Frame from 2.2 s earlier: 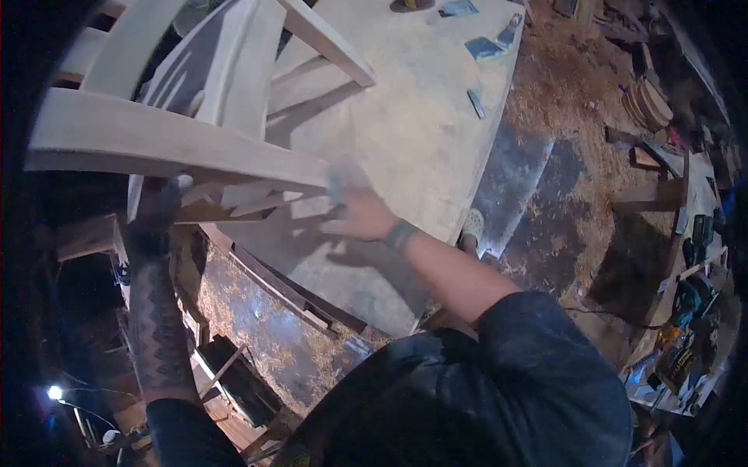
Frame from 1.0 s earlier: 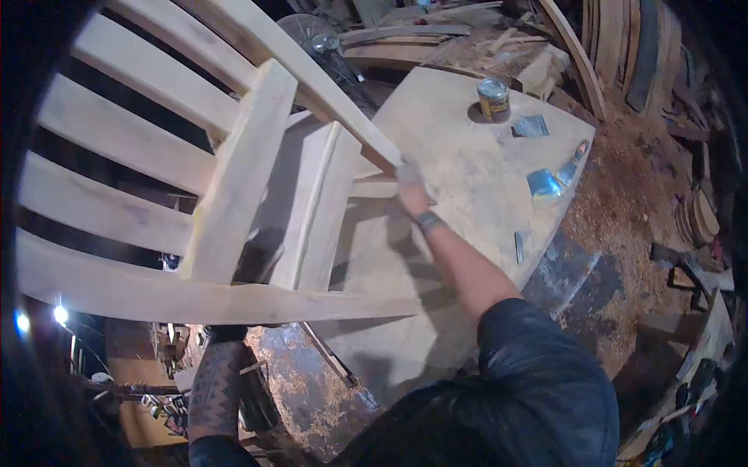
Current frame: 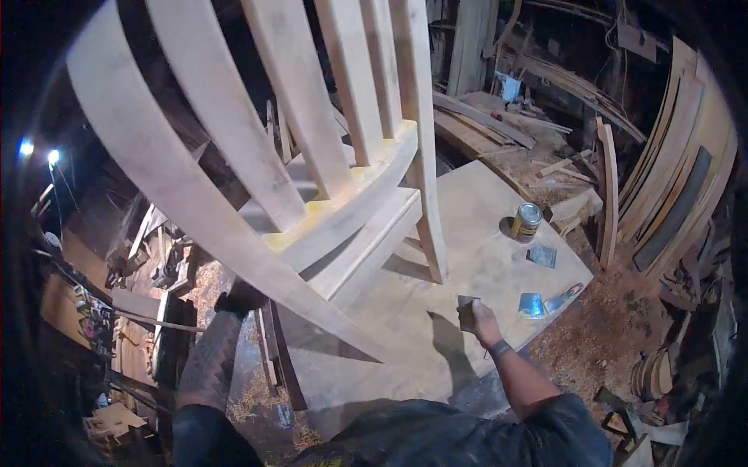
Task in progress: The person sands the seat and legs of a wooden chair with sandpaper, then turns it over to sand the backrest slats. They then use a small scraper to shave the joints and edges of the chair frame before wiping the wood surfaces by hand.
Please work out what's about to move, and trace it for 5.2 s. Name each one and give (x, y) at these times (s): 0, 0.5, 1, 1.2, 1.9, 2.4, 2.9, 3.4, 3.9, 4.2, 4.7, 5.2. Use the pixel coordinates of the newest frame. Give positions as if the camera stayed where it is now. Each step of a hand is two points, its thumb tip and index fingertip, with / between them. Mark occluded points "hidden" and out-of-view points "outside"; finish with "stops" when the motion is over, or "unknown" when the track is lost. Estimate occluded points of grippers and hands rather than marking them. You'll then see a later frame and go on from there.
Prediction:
wooden chair with slatted back: (321, 216) (344, 225) (307, 222) (305, 230) (347, 266) (358, 267) stops
folded dark sandpaper: (467, 312) (431, 342) (264, 375) (276, 355) (431, 264) (317, 358) (366, 332) (334, 357) (335, 357) (331, 363) (394, 317) (328, 352)
left hand: (280, 287)/(281, 265) (251, 227)/(255, 210) (245, 211)/(245, 205) (239, 237)/(240, 231) (279, 356)/(282, 349) (307, 296)/(309, 261) (311, 295)/(314, 254) (317, 292)/(321, 248) (367, 262)/(356, 233) (377, 254)/(364, 214) (375, 253)/(372, 210) (326, 283)/(336, 246)
right hand: (471, 305)/(461, 309) (438, 334)/(426, 338) (262, 368)/(240, 346) (275, 347)/(259, 327) (436, 279)/(426, 250) (334, 380)/(315, 358) (379, 349)/(351, 325) (340, 373)/(321, 350) (346, 374)/(326, 355) (332, 381)/(311, 368) (379, 338)/(375, 315) (317, 378)/(301, 354)

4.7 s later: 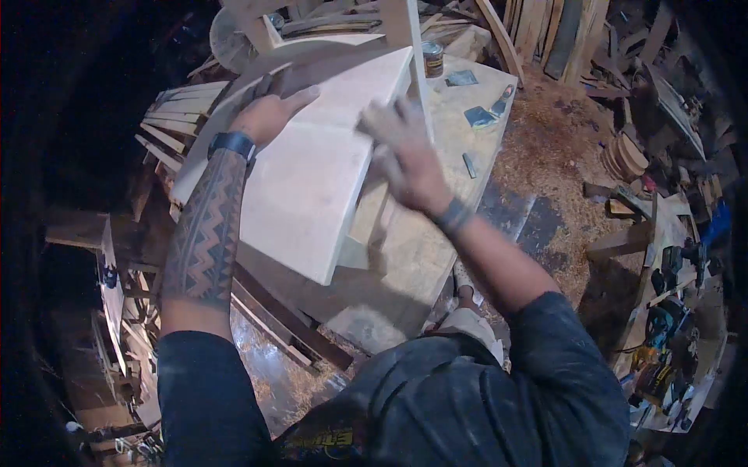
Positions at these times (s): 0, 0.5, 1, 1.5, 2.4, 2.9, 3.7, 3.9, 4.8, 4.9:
folded dark sandpaper: (374, 123) (331, 200) (320, 237) (338, 197) (329, 226) (363, 146) (349, 378) (347, 337) (362, 300) (362, 302)
left hand: (314, 95)/(287, 77) (282, 155)/(272, 119) (269, 172)/(259, 148) (276, 172)/(261, 146) (272, 157)/(249, 133) (262, 156)/(241, 137) (251, 140)/(233, 126) (200, 194)/(223, 186) (353, 300)/(343, 264) (356, 299)/(354, 267)
right hand: (373, 161)/(353, 132) (341, 247)/(303, 226) (352, 294)/(304, 302) (364, 249)/(324, 244) (359, 247)/(330, 233) (392, 164)/(359, 154) (359, 370)/(333, 365) (362, 338)/(344, 329) (297, 86)/(295, 70) (304, 105)/(294, 85)

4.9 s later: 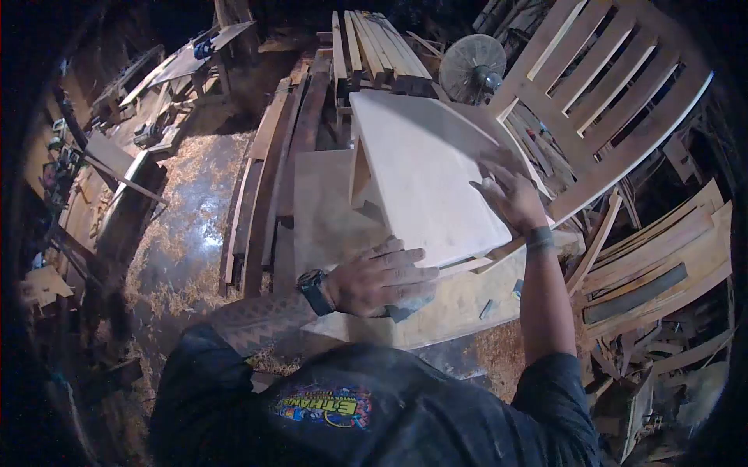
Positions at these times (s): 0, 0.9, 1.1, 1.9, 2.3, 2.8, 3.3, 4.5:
wooden chair with slatted back: (450, 175) (451, 174) (454, 169) (449, 176) (451, 176) (447, 174) (442, 172) (436, 189)
folded dark sandpaper: (403, 307) (412, 260) (396, 264) (353, 120) (356, 99) (372, 140) (400, 229) (325, 132)
left hand: (397, 301)/(430, 288) (393, 323)/(428, 310) (375, 256)/(414, 257) (357, 130)/(371, 118) (359, 112)/(373, 105) (371, 125)/(381, 120) (390, 277)/(413, 266) (330, 130)/(322, 135)
right hand: (489, 182)/(495, 164) (488, 184)/(493, 169) (492, 184)/(495, 169) (493, 179)/(495, 167) (492, 181)/(495, 171) (493, 179)/(495, 167) (491, 179)/(495, 167) (512, 227)/(514, 207)

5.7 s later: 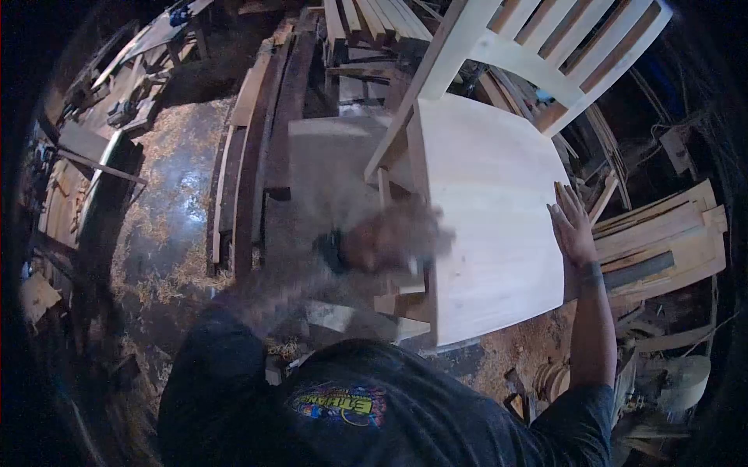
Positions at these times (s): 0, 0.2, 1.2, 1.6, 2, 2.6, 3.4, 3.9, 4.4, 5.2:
folded dark sandpaper: (430, 231) (416, 110) (434, 177) (442, 251) (459, 150) (466, 127) (491, 159) (571, 184) (552, 154) (560, 179)
left hand: (408, 276)/(445, 250) (414, 132)/(436, 116) (445, 204)/(453, 191) (440, 314)/(447, 301) (466, 168)/(478, 149) (444, 150)/(471, 121) (466, 201)/(500, 153) (552, 211)/(572, 167) (481, 346)/(508, 297) (401, 268)/(425, 261)
right hand: (557, 208)/(561, 187) (556, 208)/(560, 187) (554, 207)/(559, 187) (556, 207)/(561, 186) (557, 207)/(562, 188) (570, 247)/(574, 214) (611, 238)/(603, 221) (585, 239)/(593, 208) (531, 184)/(540, 151) (511, 180)/(532, 161)

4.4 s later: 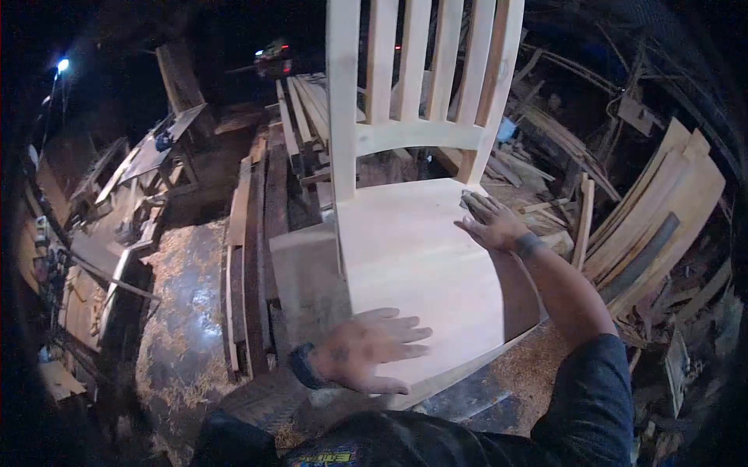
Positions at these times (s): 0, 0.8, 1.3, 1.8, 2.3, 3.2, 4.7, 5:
wooden chair with slatted back: (421, 257) (421, 257) (439, 265) (444, 267) (442, 264) (438, 258) (430, 257) (433, 263)
folded dark sandpaper: (471, 202) (493, 224) (442, 255) (382, 300) (448, 332) (524, 316) (531, 251) (415, 235)
left hand: (407, 392)/(427, 347) (310, 338)/(331, 331) (359, 98)/(365, 91) (359, 97)/(360, 94) (350, 93)/(357, 87) (346, 92)/(352, 89) stops
right hand: (462, 237)/(458, 204) (426, 244)/(448, 218) (398, 295)/(415, 253) (341, 356)/(351, 305) (422, 389)/(439, 349) (517, 350)/(518, 327) (502, 274)/(495, 252) (407, 261)/(407, 239)

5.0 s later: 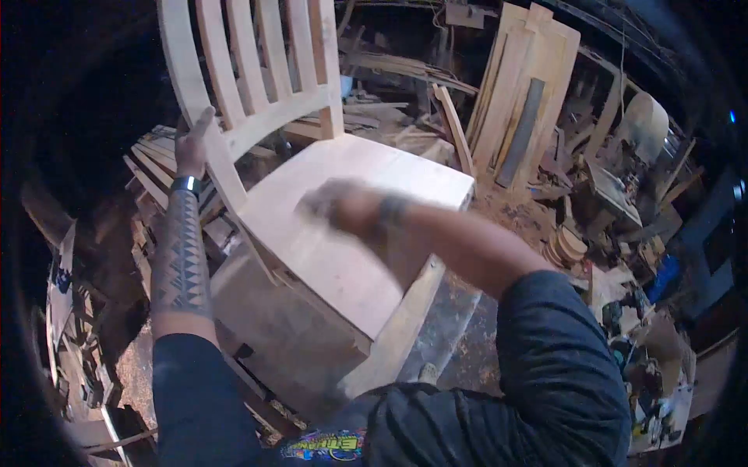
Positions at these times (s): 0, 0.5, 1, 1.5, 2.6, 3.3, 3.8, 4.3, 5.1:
wooden chair with slatted back: (345, 216) (335, 223) (304, 237) (337, 199) (338, 195) (359, 185) (328, 203) (324, 195) (331, 176)
folded dark sandpaper: (316, 204) (471, 304) (408, 227) hidden hidden (417, 232) stops
small narrow metal scraper: hidden (433, 254) (433, 254) (433, 254) (433, 254) (433, 254) (433, 245) (431, 232) (422, 185)
left hand: (209, 109)/(207, 110) (170, 135)/(173, 134) (162, 176)/(151, 168) (173, 150)/(160, 156) (154, 328)/(155, 291) (424, 189)/(395, 165) (106, 221)/(89, 196) (145, 221)/(152, 210) (342, 223)/(266, 206)
right hand: (324, 221)/(313, 206) (475, 275)/(471, 286) (430, 206)/(417, 202) (398, 175)/(390, 167) (405, 191)/(410, 182) (381, 159)/(383, 151) (425, 254)/(427, 245) (418, 273)/(413, 274) (399, 174)/(389, 164)

